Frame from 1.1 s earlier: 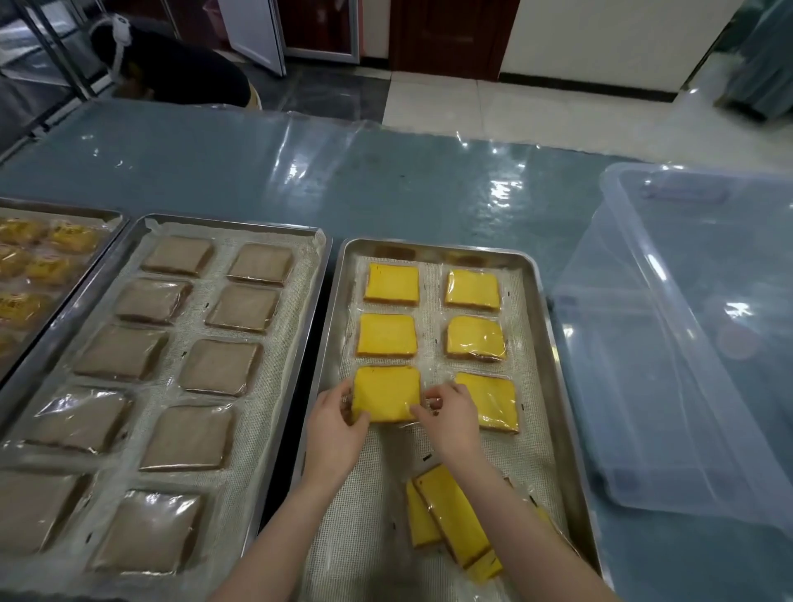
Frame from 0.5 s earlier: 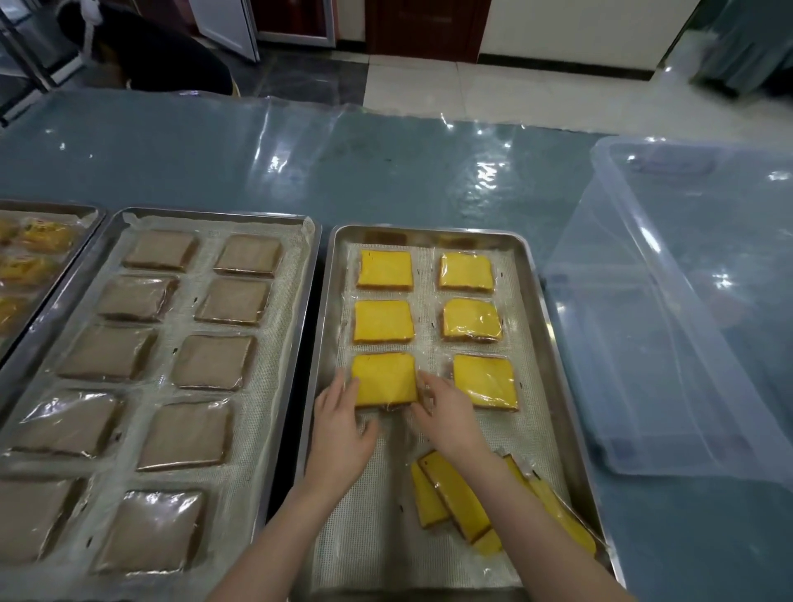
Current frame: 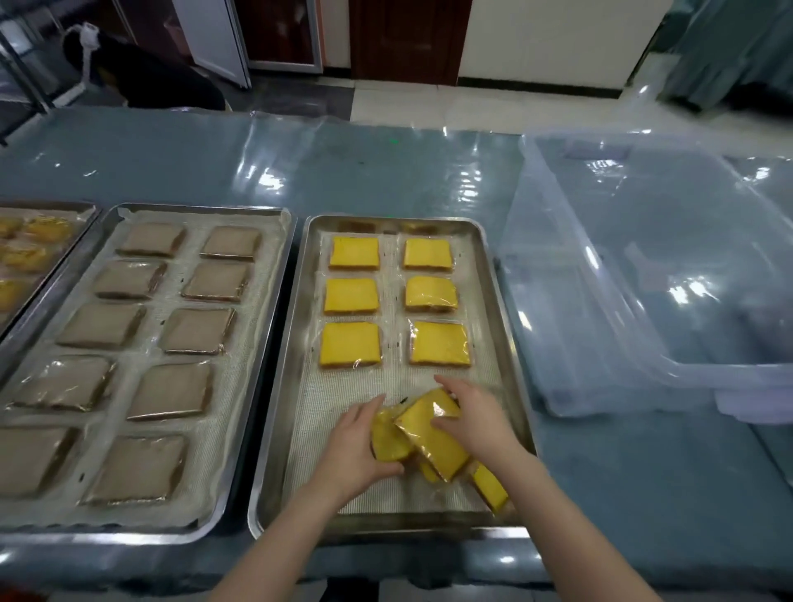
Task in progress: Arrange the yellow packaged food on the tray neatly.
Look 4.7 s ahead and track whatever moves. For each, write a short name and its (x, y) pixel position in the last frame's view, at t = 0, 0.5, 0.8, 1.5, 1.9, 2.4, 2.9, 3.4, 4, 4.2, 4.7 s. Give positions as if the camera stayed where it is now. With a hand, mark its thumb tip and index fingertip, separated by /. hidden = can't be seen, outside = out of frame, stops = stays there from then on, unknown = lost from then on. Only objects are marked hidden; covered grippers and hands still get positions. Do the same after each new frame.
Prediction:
yellow wrapped bread slice: (390, 434) (366, 420) (354, 409) stops
yellow wrapped bread slice: (435, 432) (502, 432) (502, 432) (484, 427) (456, 400) (440, 404) stops
yellow wrapped bread slice: (435, 465) (435, 465) (435, 465) (449, 449) (425, 480) (400, 480) (397, 480) (384, 482) (373, 484) (382, 483) (371, 479)
yellow wrapped bread slice: (493, 483) (493, 483) (493, 483) (493, 483) (493, 483) (493, 483) (480, 460) (499, 459) (501, 452) (466, 477) (467, 476)
left hand: (409, 466)/(382, 387) (363, 454)/(347, 386) (345, 436)/(345, 383) (463, 477)/(448, 414) (417, 505)/(428, 450) (391, 502)/(407, 452) (385, 500)/(403, 452) (366, 506)/(387, 455) (371, 502)/(385, 442) (399, 457)/(398, 424) (334, 479)/(325, 446)
right hand: (434, 416)/(437, 369) (404, 415)/(402, 386) (380, 421)/(377, 401) (481, 460)/(482, 400) (458, 429)/(449, 384) (455, 428)/(454, 395) (458, 438)/(481, 397) (477, 472)/(495, 416) (499, 483)/(481, 422) (468, 500)/(442, 449) (405, 484)/(403, 441)

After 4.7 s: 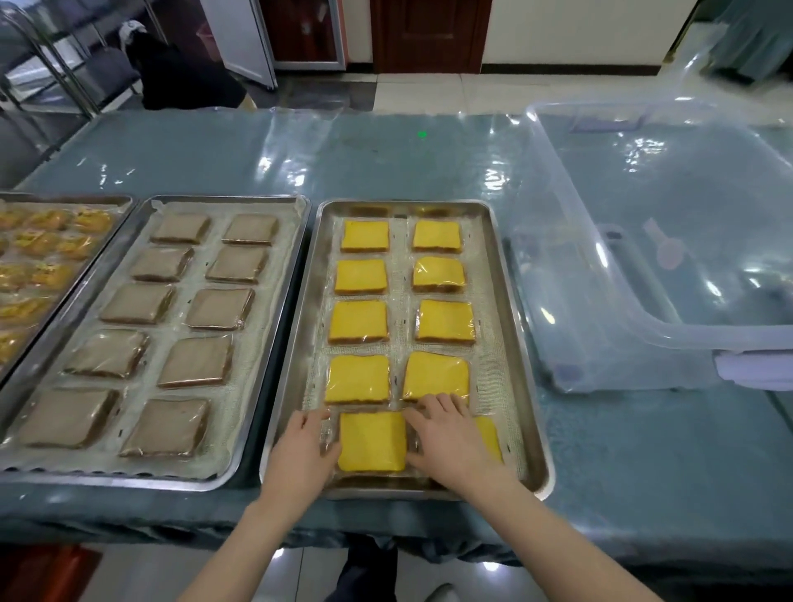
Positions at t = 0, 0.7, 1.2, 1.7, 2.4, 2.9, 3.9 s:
yellow wrapped bread slice: (372, 442) (352, 444) stops
left hand: (339, 443)/(332, 412) (308, 448)/(316, 411) (324, 403)/(327, 377) (342, 386)/(344, 361) (417, 381)/(418, 353) (427, 426)/(424, 409) (383, 382)/(381, 347)
right hand: (405, 449)/(406, 411) (380, 458)/(379, 424) (363, 414)/(375, 380) (436, 387)/(451, 359) (474, 389)/(483, 365) (483, 422)/(488, 391) (463, 371)/(473, 347)

